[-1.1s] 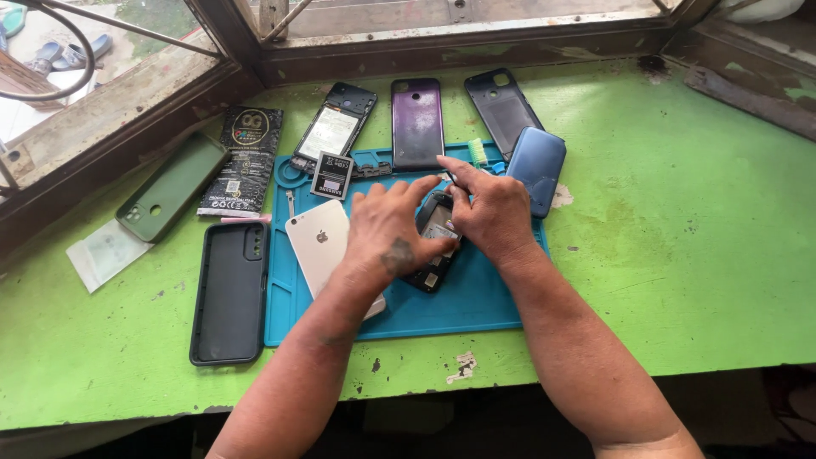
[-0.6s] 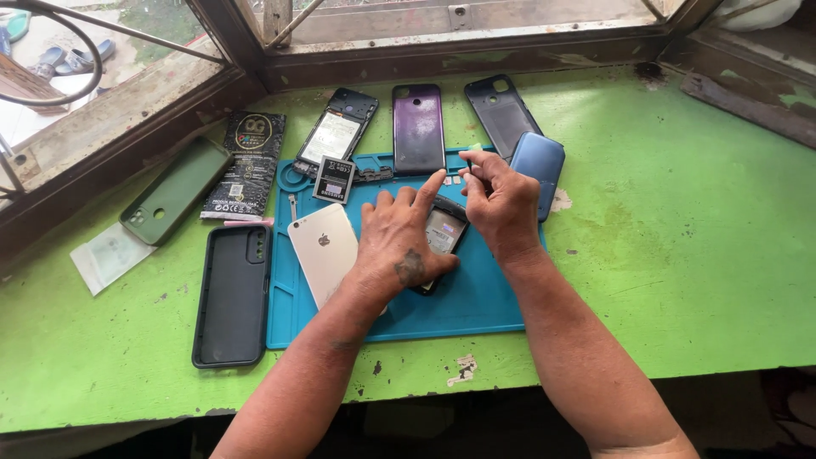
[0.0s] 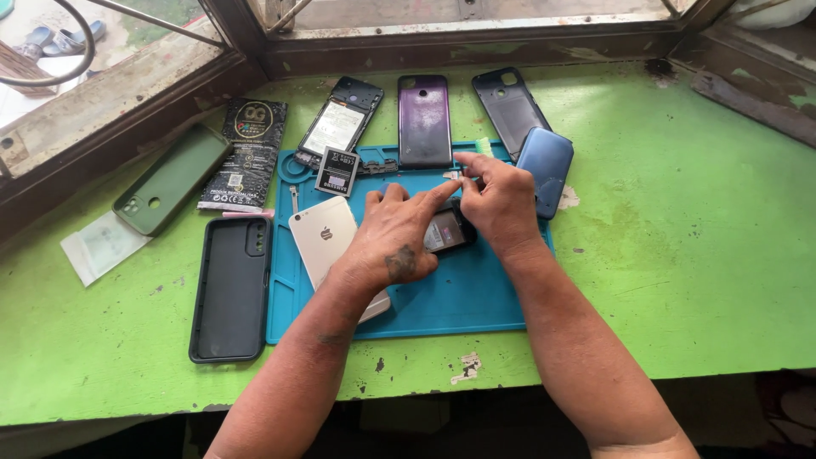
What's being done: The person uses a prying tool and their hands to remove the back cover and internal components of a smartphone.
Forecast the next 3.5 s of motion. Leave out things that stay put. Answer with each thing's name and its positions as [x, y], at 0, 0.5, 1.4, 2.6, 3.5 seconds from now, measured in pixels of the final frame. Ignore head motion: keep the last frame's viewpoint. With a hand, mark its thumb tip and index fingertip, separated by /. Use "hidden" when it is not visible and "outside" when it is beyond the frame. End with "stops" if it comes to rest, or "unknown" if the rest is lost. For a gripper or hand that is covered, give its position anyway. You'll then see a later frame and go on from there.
small thin metal blade: [459, 173] [518, 152] [489, 181] hidden hidden
left hand: [422, 260]/[454, 181] [453, 261]/[454, 198] [456, 251]/[454, 201] [455, 252]/[458, 189] [454, 254]/[459, 187]
right hand: [464, 178]/[454, 154] [530, 147]/[520, 137] [499, 184]/[495, 178] [527, 232]/[516, 212] [522, 229]/[514, 194]

